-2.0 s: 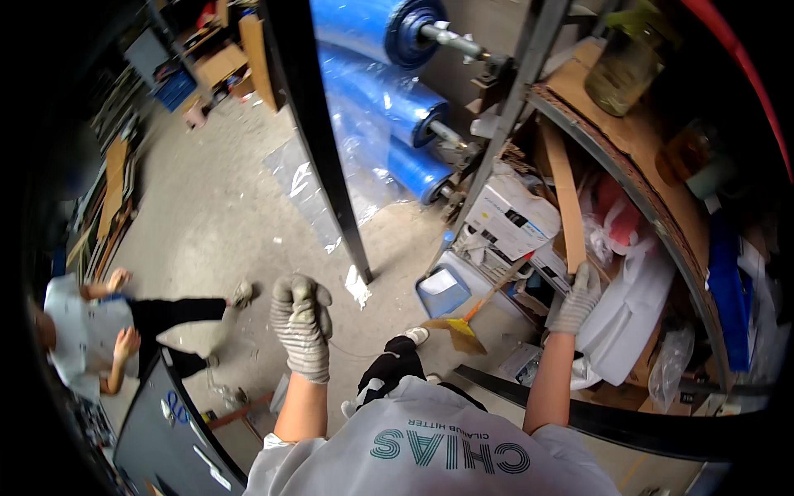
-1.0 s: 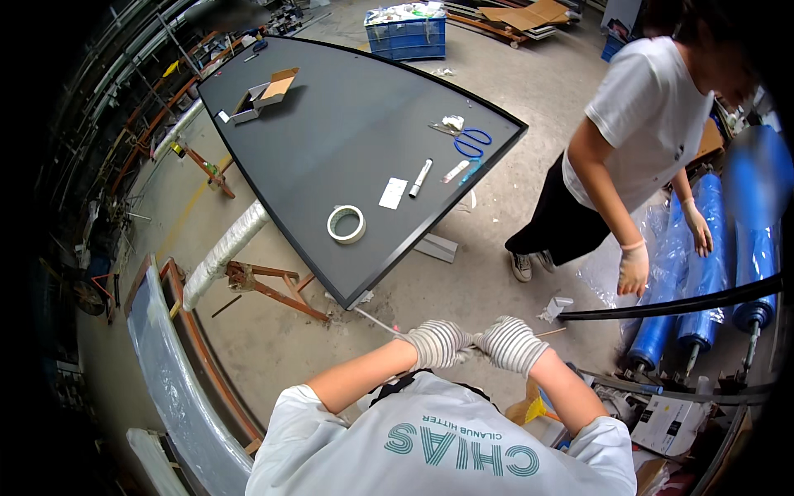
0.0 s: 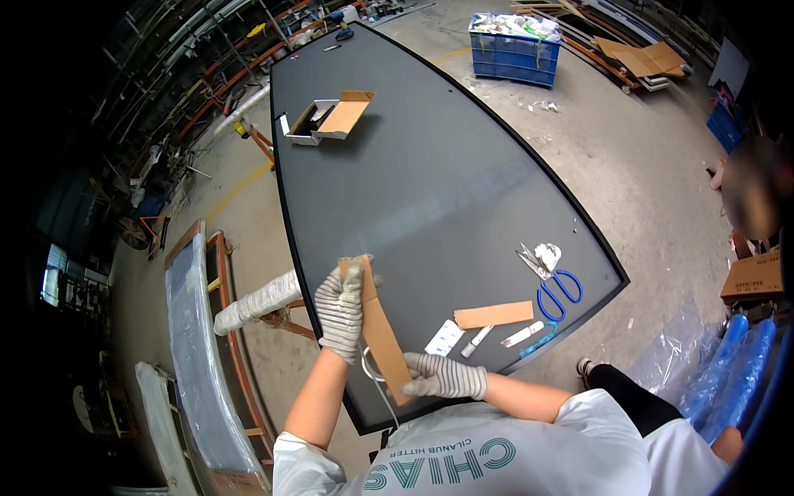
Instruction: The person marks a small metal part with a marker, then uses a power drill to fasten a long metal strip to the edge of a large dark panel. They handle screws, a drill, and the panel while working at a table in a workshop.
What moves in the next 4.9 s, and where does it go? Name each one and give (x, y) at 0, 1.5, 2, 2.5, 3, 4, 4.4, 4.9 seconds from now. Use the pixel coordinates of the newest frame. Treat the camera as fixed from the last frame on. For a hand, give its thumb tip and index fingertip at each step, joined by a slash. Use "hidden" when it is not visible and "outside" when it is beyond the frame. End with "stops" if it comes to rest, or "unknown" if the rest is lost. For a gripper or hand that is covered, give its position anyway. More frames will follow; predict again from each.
long cardboard strip: (377, 330) (383, 56) stops
white zip tie: (378, 386) (362, 217) (314, 186) stops
left hand: (358, 266)/(370, 268) (315, 356)/(309, 351) (257, 439)/(259, 433) (227, 427)/(230, 423) (206, 383)/(205, 379) (117, 196)/(106, 191) (128, 155)/(119, 152) (159, 106)/(153, 101)
right hand: (405, 381)/(392, 366) (358, 195)/(359, 209) (333, 345)/(329, 318) (354, 333)/(342, 310) (275, 296)/(266, 274) (270, 305)/(278, 308) (237, 161)/(242, 159) (226, 134)/(229, 130)

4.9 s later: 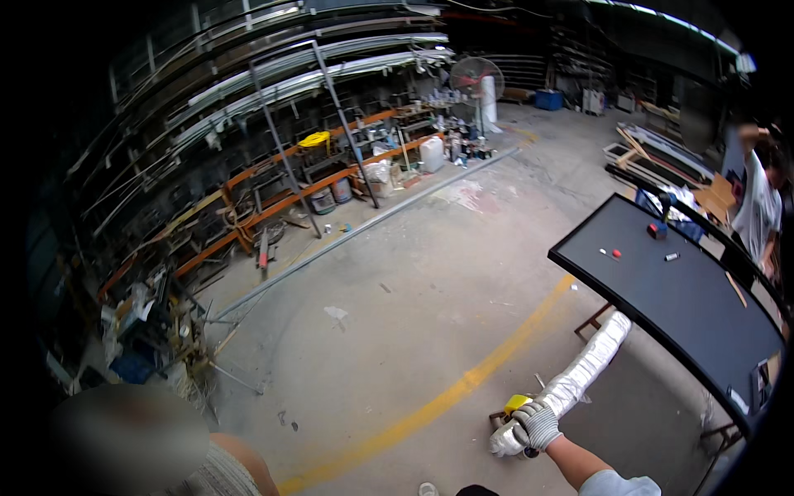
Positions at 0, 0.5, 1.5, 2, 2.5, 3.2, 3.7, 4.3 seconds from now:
blue cordless drill: (660, 223) (660, 223) (660, 223) (660, 223) (660, 223) (667, 234) (620, 191) (488, 322)
left hand: (279, 420)/(165, 331) (378, 136)/(361, 107) (448, 102)/(448, 88) (485, 94)/(486, 81) (577, 124)/(580, 114) (671, 232)/(674, 233) (625, 205)/(626, 208) (473, 325)/(468, 338)
right hand: (515, 430)/(515, 416) (514, 441)/(516, 427) (462, 337)/(465, 349) (512, 322)/(516, 328) (568, 260)/(570, 263) (558, 256)/(560, 257) (563, 245)/(566, 250) (485, 332)/(498, 348)

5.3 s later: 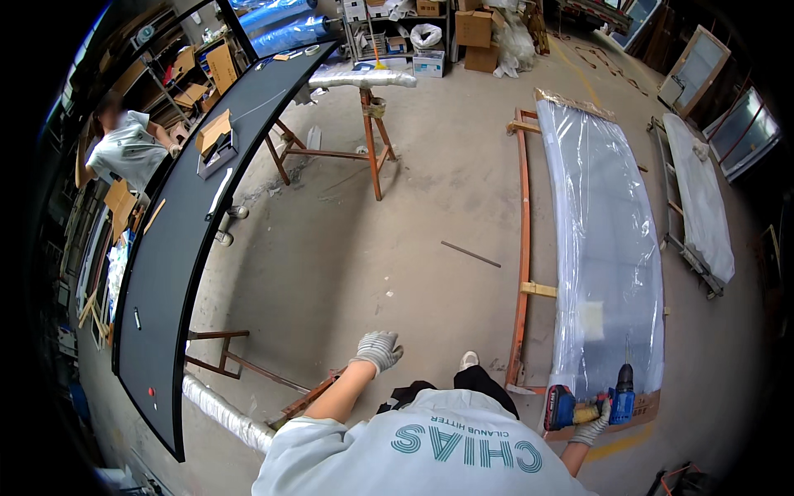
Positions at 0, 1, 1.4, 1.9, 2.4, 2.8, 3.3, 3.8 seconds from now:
blue cordless drill: (592, 404) (559, 118) (468, 40) (420, 22) (352, 13) (287, 27) (237, 53) (211, 73)
long black metal frame: (149, 196) (149, 196) (149, 196) (149, 196) (149, 196) (149, 196) (220, 68) (219, 80)
left hand: (402, 353)/(393, 342) (424, 89)/(424, 91) (411, 81)/(411, 87) (355, 39)/(354, 42) (304, 36)/(301, 39) (255, 41)/(248, 45) (247, 56)/(247, 59) (245, 50)/(249, 55)
right hand: (608, 399)/(605, 391) (552, 110)/(553, 118) (463, 37)/(466, 40) (416, 19)/(418, 22) (349, 13)/(350, 14) (287, 28)/(287, 28) (240, 54)/(238, 56) (218, 72)/(214, 76)

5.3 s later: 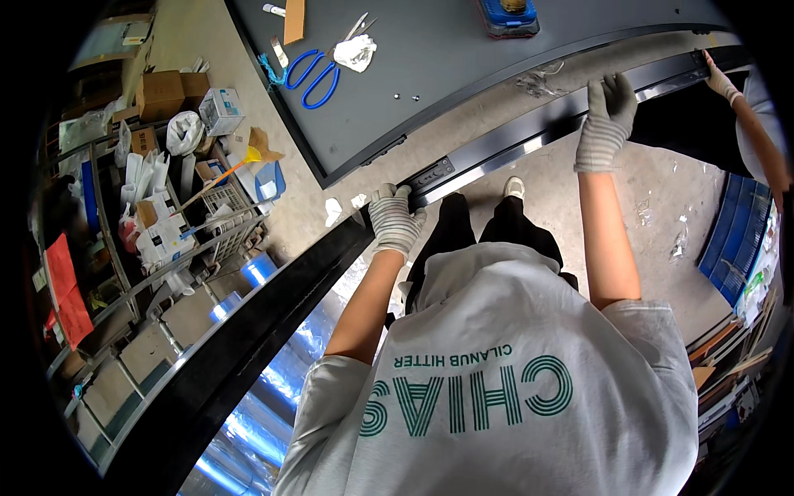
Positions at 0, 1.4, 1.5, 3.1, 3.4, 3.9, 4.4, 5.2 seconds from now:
long black metal frame: (552, 122) (568, 103) (568, 103) (581, 89) (584, 89) (585, 90) (583, 86) (586, 81)
left hand: (418, 212)/(406, 189) (382, 192)/(371, 179) (381, 189)/(367, 174) (394, 175)/(373, 161) (386, 172)/(363, 153) (386, 175)/(366, 158) (384, 176)/(366, 158) (384, 173)/(362, 169)
right hand: (581, 78)/(605, 72) (494, 124)/(491, 122) (493, 123)/(491, 121) (499, 122)/(497, 119) (502, 118)/(499, 116) (503, 116)/(500, 113) (501, 115)/(497, 114) (444, 105)/(436, 101)

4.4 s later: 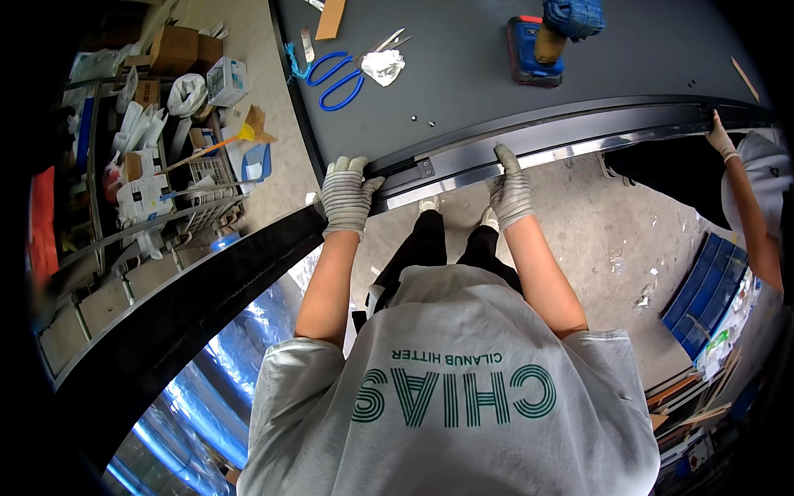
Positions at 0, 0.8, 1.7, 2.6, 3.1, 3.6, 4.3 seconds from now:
long black metal frame: (581, 133) (581, 132) (544, 143) stops
right hand: (500, 147)/(496, 145) (451, 128)/(444, 123) (394, 177)/(393, 170) (393, 176)/(404, 171) (403, 176)/(413, 170) (389, 183)/(398, 176) (403, 176)/(406, 169)

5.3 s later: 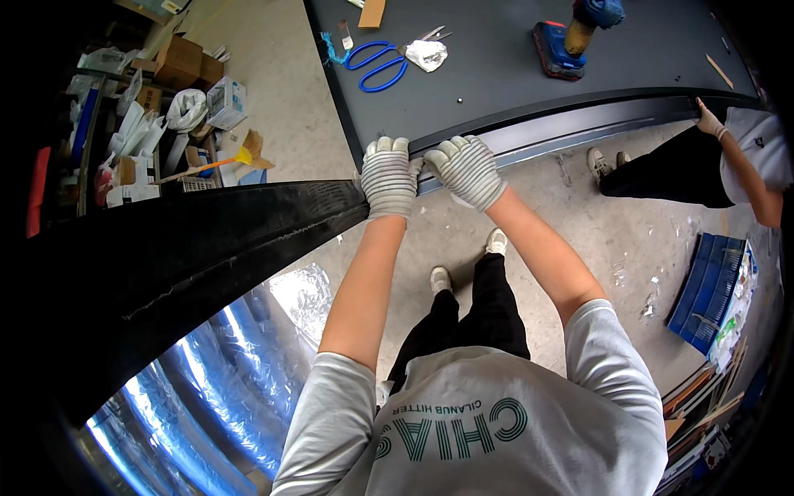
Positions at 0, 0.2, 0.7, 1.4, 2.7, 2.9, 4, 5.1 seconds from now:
blue cordless drill: (573, 37) (573, 37) (581, 31) (507, 248) (450, 257) (440, 257) (439, 257) (518, 265)
long black metal frame: (577, 123) (579, 123) (580, 127) (564, 130) (554, 133) (553, 132) (554, 130) (566, 127)
small screw: hidden hidden hidden (428, 147) (415, 154) (414, 154) (413, 157) hidden
small screw: (459, 100) (459, 100) (459, 100) (459, 100) (459, 100) (459, 100) (459, 100) (458, 149)
left hand: (417, 163)/(404, 144) (418, 160)/(403, 142) (415, 162)/(400, 145) (411, 161)/(395, 143) (408, 159)/(397, 139) (407, 158)/(398, 139) (405, 158)/(397, 138) (449, 145)/(456, 141)
right hand: (433, 164)/(438, 162) (437, 161)/(442, 155) (556, 20)/(574, 16) (482, 258)/(484, 238) (430, 261)/(432, 246) (418, 263)/(421, 247) (420, 261)/(423, 248) (495, 284)/(489, 255)

